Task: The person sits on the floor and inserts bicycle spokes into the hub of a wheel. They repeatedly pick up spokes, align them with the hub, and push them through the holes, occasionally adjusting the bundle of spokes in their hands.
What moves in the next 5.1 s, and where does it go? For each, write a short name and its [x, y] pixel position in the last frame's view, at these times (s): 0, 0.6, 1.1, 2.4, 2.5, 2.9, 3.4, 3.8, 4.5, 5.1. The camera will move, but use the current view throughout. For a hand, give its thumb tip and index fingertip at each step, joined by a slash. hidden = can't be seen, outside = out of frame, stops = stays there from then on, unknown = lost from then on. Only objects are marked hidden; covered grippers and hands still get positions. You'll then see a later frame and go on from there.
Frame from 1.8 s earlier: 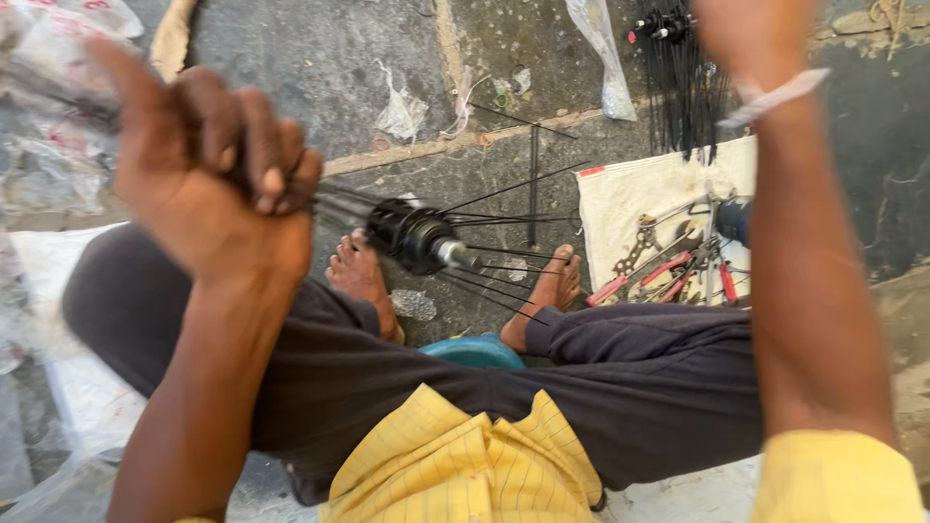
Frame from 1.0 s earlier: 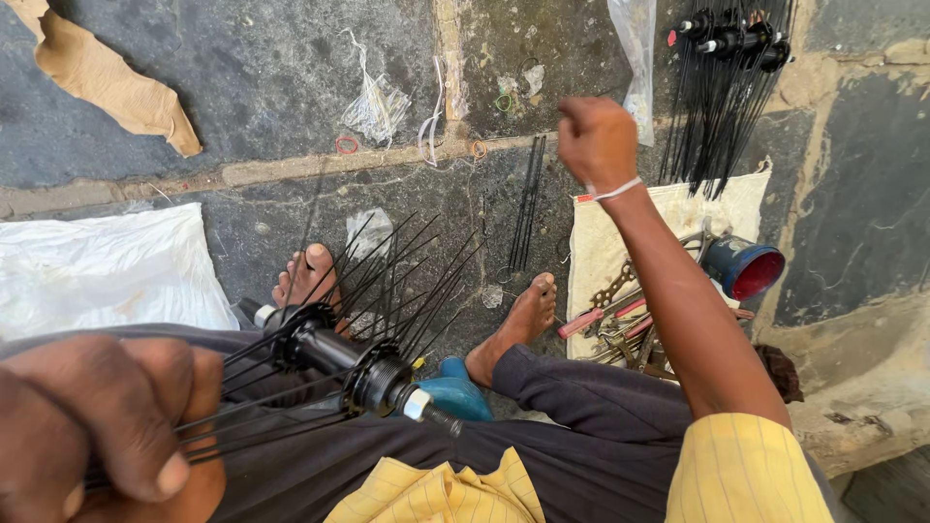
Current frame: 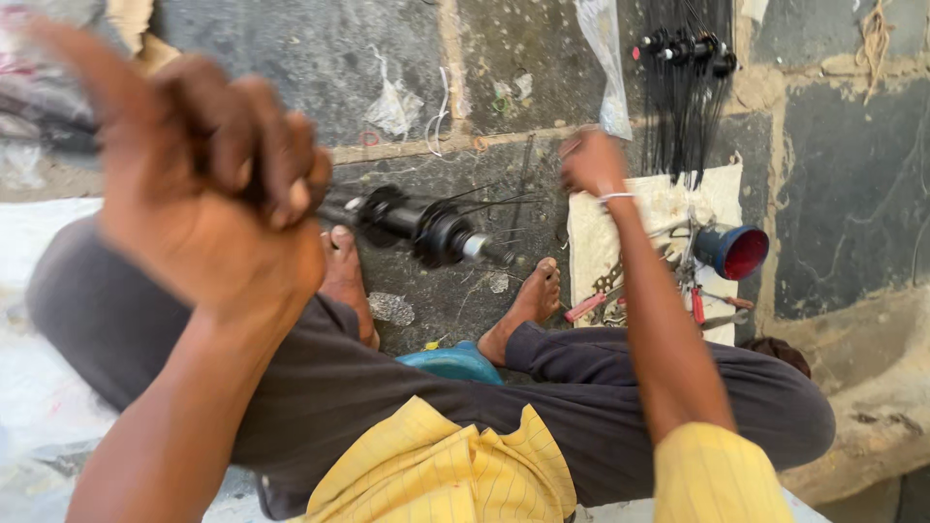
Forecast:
black bicycle hub with spokes: [411, 224] [481, 216] [479, 224] [481, 246] [479, 248] [479, 257] [481, 250] [479, 258] [383, 203] [413, 216]
small bunch of black spokes: [581, 167] [832, 421] [782, 384] [738, 416] [736, 424] [743, 431] [727, 420] [500, 298] hidden hidden
small bunch of black spokes: [520, 192] [520, 192] [520, 192] [520, 192] hidden hidden hidden hidden [514, 185] [623, 131]
left hand: [55, 88]/[220, 205] [127, 25]/[257, 131] [151, 27]/[259, 132] [153, 34]/[278, 154] [159, 31]/[280, 152] [156, 43]/[291, 157] [167, 34]/[288, 152] [168, 36]/[290, 152] [120, 68]/[232, 197] [167, 48]/[276, 179]
right hand: [556, 160]/[553, 164] [819, 391]/[797, 333] [838, 388]/[813, 322] [773, 379]/[814, 369] [755, 388]/[811, 386] [750, 368]/[798, 377] [672, 335]/[708, 334] [592, 358]/[641, 304] [507, 188]/[525, 177] [596, 85]/[600, 103]

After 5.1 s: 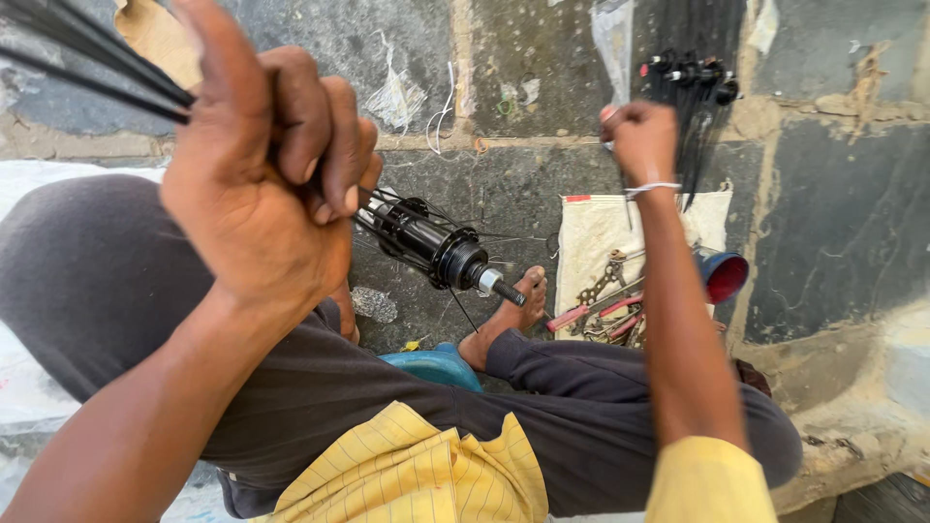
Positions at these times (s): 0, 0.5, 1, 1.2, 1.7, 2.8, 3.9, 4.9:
black bicycle hub with spokes: [427, 243] [407, 340] [388, 355] [390, 359] [396, 370] [392, 286] [423, 254] [433, 256]
small bunch of black spokes: [628, 157] [740, 461] [695, 466] [643, 475] hidden hidden hidden hidden
left hand: [175, 43]/[279, 189] [184, 73]/[304, 213] [186, 97]/[299, 214] [175, 99]/[296, 216] [179, 88]/[287, 217] [555, 208]/[576, 171] [577, 308]/[554, 263] [591, 274]/[570, 212]
right hand: [603, 106]/[604, 124] [878, 522]/[788, 440] outside/[726, 447] outside/[706, 473] outside/[609, 407] [756, 154]/[747, 116] [561, 153]/[553, 130] [537, 187]/[540, 158]

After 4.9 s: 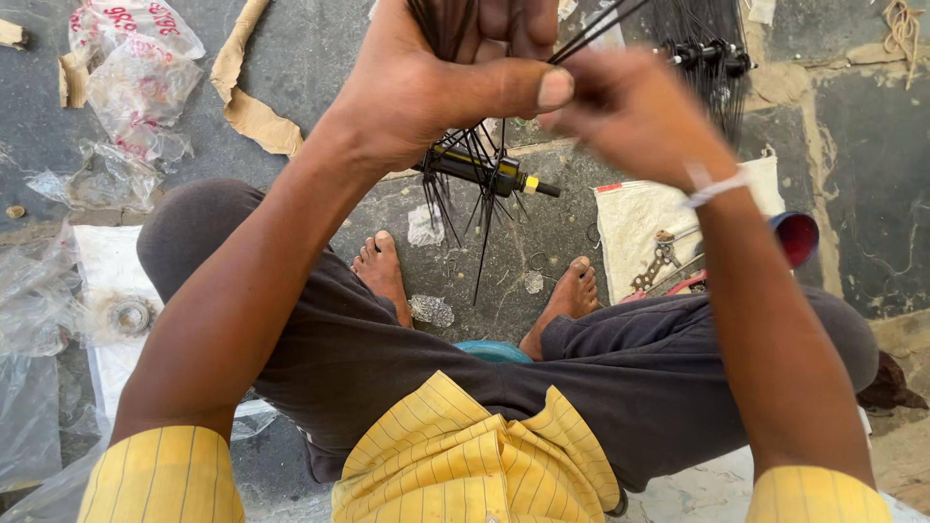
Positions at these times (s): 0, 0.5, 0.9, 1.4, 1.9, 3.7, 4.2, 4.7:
black bicycle hub with spokes: [471, 167] [476, 189] [478, 184] [460, 154] [455, 156] hidden [466, 120] [454, 181]
left hand: [555, 94]/[533, 59] [535, 99]/[501, 72] [544, 106]/[524, 68] [530, 51]/[509, 37] [427, 50]/[443, 26] unknown
right hand: [550, 120]/[550, 102] [481, 178]/[470, 167] [539, 109]/[544, 102] [672, 32]/[662, 2] [526, 140]/[507, 121] [652, 33]/[639, 62] [537, 102]/[538, 164] [539, 114]/[531, 167]

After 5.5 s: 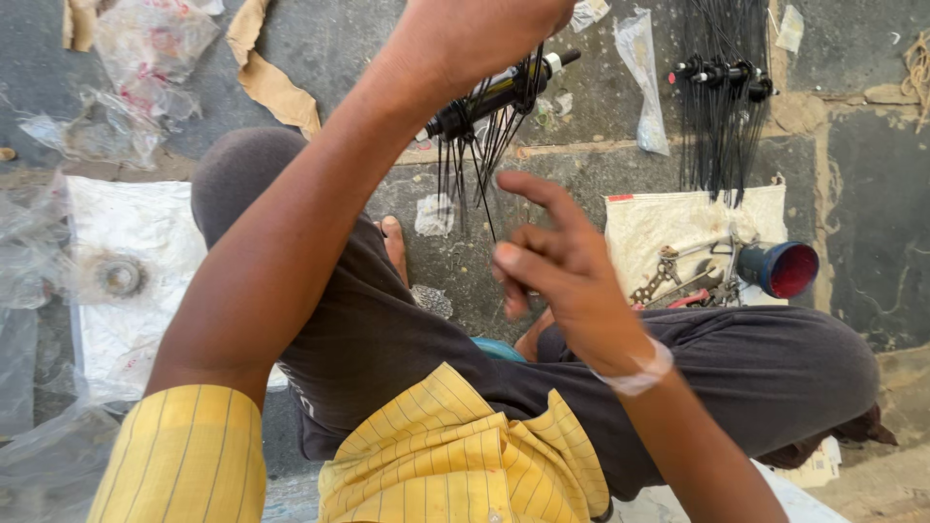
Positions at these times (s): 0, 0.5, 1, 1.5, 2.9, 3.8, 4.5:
black bicycle hub with spokes: [487, 99] [514, 140] [491, 80] [525, 114] [520, 122] [499, 200] [476, 113]
left hand: outside/[543, 26] [650, 42]/[643, 22] outside outside/[504, 12] outside/[544, 7] outside outside/[387, 9]
right hand: [519, 238]/[515, 196] [596, 109]/[598, 168] [463, 215]/[453, 225] [499, 177]/[512, 169] [569, 177]/[584, 176] [657, 131]/[461, 138] [584, 170]/[582, 137]

